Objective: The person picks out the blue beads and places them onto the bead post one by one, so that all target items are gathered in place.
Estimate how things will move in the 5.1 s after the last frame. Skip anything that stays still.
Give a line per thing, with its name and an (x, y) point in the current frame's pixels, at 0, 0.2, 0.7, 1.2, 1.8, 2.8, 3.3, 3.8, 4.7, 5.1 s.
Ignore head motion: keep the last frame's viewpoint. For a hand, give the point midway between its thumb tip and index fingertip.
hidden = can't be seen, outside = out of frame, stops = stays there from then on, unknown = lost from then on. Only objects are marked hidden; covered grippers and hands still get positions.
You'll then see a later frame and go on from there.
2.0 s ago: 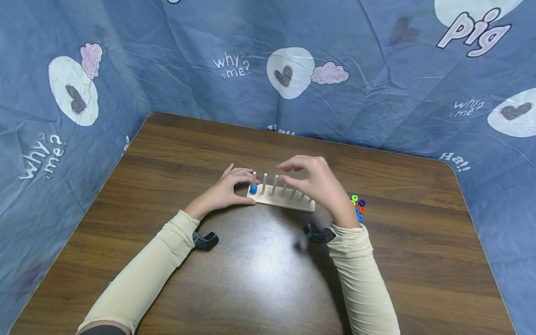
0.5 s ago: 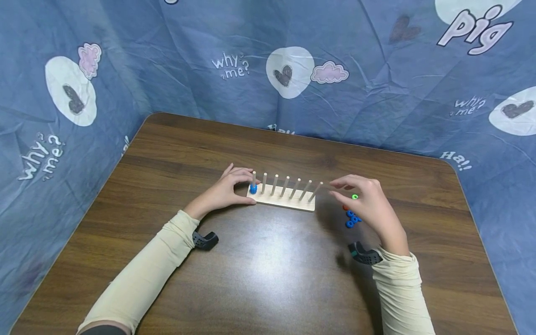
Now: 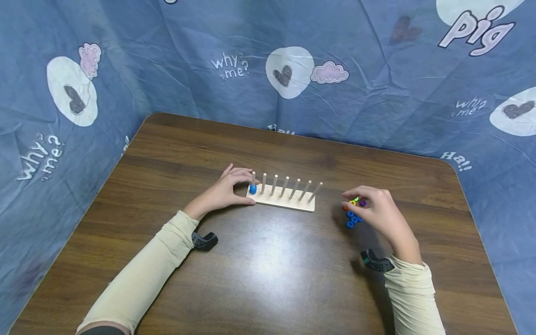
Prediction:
blue bead: (349, 214) (349, 214) (350, 213) (351, 213) (351, 209) (339, 197) (327, 185) (311, 176) (266, 171) (255, 172)
right hand: (335, 200) (338, 206) (343, 213) (342, 214) (342, 210) (329, 198) (317, 186) (302, 179) (257, 173) (247, 172)

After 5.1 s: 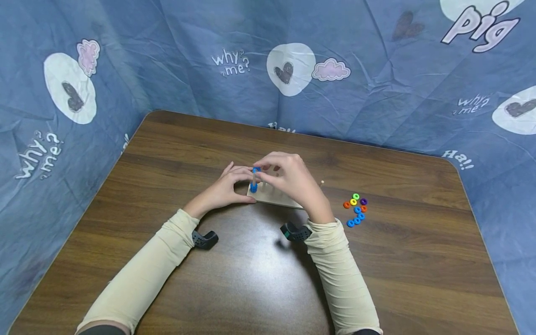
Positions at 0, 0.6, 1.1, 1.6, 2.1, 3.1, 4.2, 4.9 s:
blue bead: (255, 170) (254, 177) (254, 184) stops
blue bead: (351, 223) (351, 223) (351, 223) (351, 223) (351, 223) (351, 223) (351, 222) (347, 213)
right hand: (248, 171) (246, 172) (253, 171) (271, 176) (298, 181) (332, 202) (340, 223) (337, 214)

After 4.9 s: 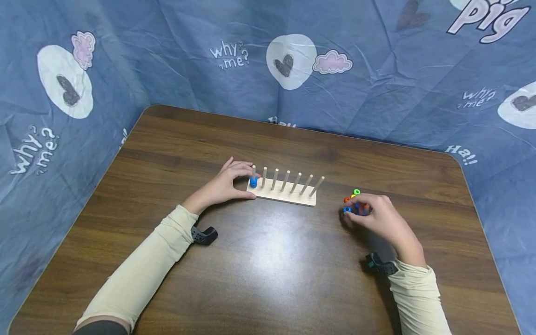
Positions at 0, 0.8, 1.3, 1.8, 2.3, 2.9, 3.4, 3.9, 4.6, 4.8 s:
blue bead: (348, 209) (342, 196) (335, 184) (315, 172) (281, 166) (256, 166) (253, 178) stops
right hand: (337, 210) (332, 197) (325, 186) (305, 174) (271, 168) (245, 166) (246, 167) (249, 168) (275, 168) (286, 171)

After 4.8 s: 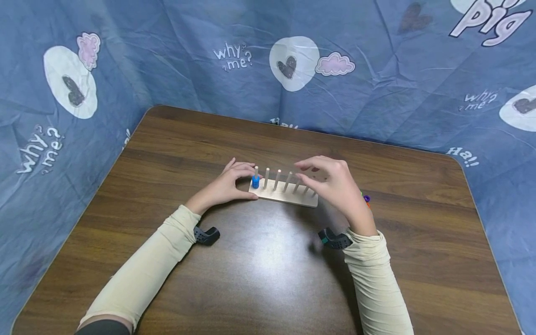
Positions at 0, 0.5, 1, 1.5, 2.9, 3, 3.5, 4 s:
blue bead: hidden hidden hidden (361, 207) (354, 201) (351, 200) (342, 190) (332, 175)
right hand: (289, 172) (310, 181) (335, 192) (350, 204) (344, 202) (341, 201) (332, 191) (321, 177)

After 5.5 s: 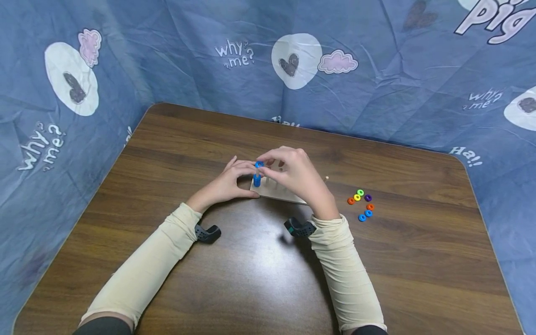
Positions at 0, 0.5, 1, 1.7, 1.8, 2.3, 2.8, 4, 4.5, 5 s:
blue bead: (362, 218) (362, 218) (362, 218) (362, 218) (362, 218) (362, 218) (362, 218) (360, 213) (351, 204) (344, 187)
right hand: (251, 165) (251, 166) (253, 165) (274, 167) (280, 168) (317, 171) (337, 190) (349, 213) (341, 203) (334, 189)

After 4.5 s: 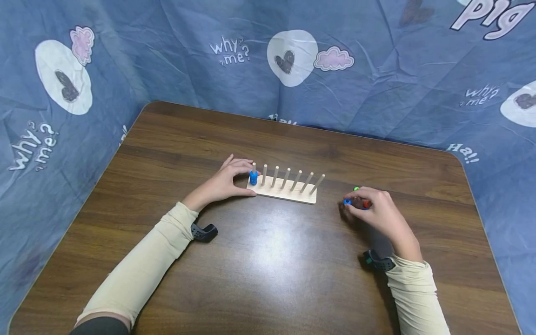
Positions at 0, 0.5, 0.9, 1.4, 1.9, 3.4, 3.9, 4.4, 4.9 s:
blue bead: (348, 202) (341, 185) (334, 172) (299, 161) (261, 160) (254, 171) stops
right hand: (338, 201) (330, 187) (323, 174) (289, 163) (252, 162) (250, 165) (278, 166) (321, 180) (351, 205)

